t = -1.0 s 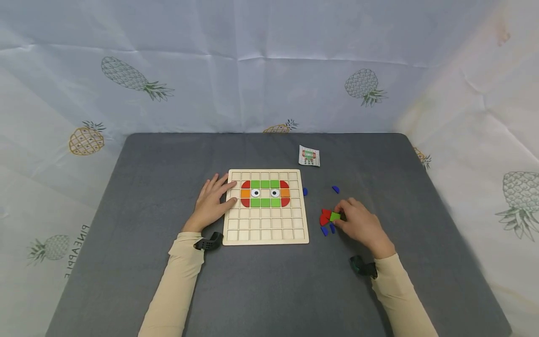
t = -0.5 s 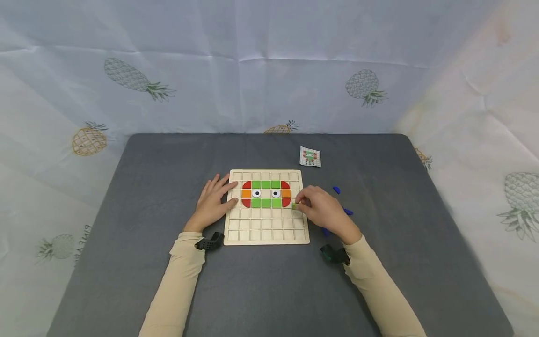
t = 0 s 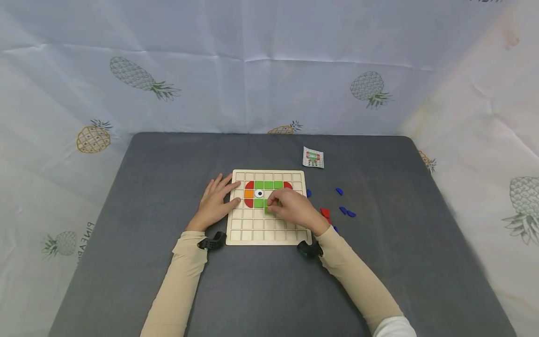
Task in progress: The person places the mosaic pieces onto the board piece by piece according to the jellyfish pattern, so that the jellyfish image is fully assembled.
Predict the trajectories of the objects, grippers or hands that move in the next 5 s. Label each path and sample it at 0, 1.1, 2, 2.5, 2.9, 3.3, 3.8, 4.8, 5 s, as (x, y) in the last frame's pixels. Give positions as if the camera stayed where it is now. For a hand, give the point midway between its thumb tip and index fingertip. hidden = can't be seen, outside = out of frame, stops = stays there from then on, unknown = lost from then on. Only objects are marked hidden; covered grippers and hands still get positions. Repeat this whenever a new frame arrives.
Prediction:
red quarter-circle tile: (326, 213) (326, 213) (324, 212) (325, 205) (314, 198) (294, 200) (281, 210) (279, 214) (278, 214)
right hand: (268, 211) (270, 220) (324, 211) (326, 205) (314, 192) (292, 198) (278, 210) (275, 206) (276, 205)

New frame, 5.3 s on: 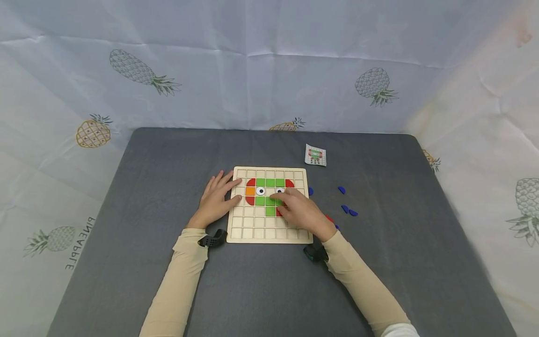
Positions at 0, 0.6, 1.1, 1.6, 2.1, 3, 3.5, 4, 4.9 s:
red quarter-circle tile: (329, 219) (329, 219) (329, 219) (329, 219) (328, 221) (326, 219) (324, 218) (320, 212) (264, 211)
right hand: (273, 204) (272, 213) (296, 212) (324, 209) (332, 217) (329, 222) (325, 224) (320, 217) (264, 217)

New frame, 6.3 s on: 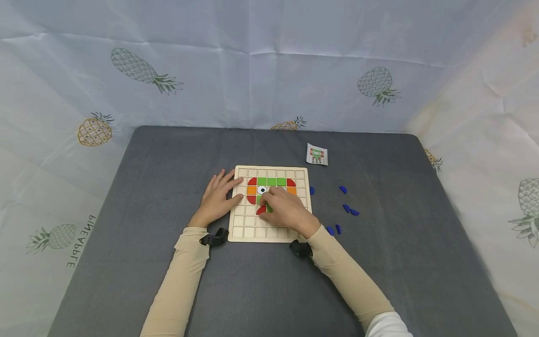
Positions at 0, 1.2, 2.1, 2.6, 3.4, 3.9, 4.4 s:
blue semicircle tile: (312, 190) (312, 190) (312, 190) (314, 190) (303, 195) (283, 217) (283, 223)
right hand: (260, 215) (286, 204) (327, 185) (313, 191) (303, 196) (284, 217) (280, 221)

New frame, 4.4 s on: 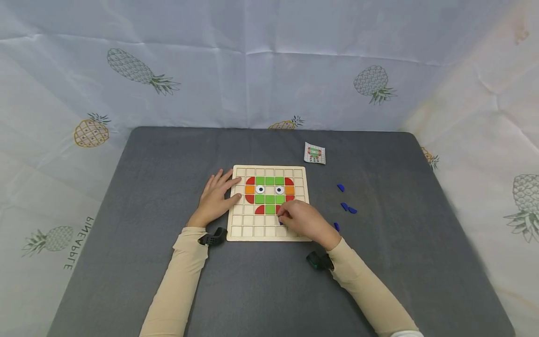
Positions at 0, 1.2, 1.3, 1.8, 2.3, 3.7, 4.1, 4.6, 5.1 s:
blue semicircle tile: (344, 206) (344, 206) (344, 206) (344, 206) (344, 206) (343, 206) (325, 205) (292, 218) (282, 230)
right hand: (278, 220) (280, 221) (281, 223) (280, 224) (289, 223) (346, 209) (327, 209) (292, 223) (283, 235)

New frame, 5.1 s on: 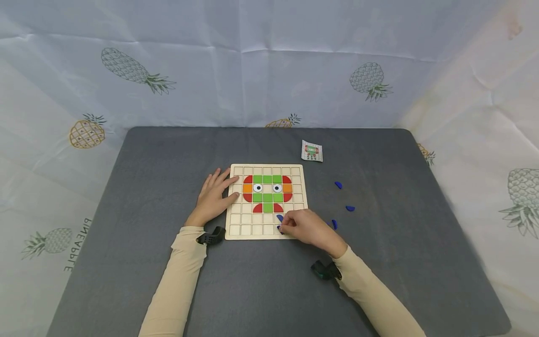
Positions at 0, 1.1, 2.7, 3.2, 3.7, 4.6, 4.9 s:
blue semicircle tile: (349, 208) (349, 208) (351, 206) (346, 206) (324, 189) (292, 190) (283, 196)
right hand: (281, 233) (282, 224) (351, 209) (350, 209) (327, 190) (290, 193) (282, 198)

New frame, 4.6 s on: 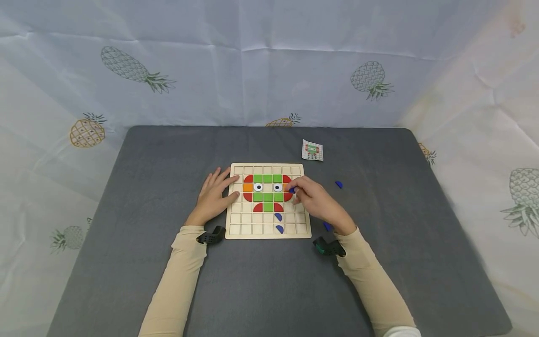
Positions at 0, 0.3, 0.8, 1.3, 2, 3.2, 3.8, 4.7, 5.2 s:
blue semicircle tile: (292, 190) (284, 196) (271, 209) (267, 217) (268, 218) (268, 218) (268, 218) hidden hidden
blue semicircle tile: (339, 184) (339, 184) (339, 184) (339, 184) (339, 184) (335, 184) (309, 184) (268, 222) (270, 229)
right hand: (291, 192) (282, 197) (269, 211) (264, 217) (281, 202) (336, 186) (308, 186) (267, 224) (266, 230)

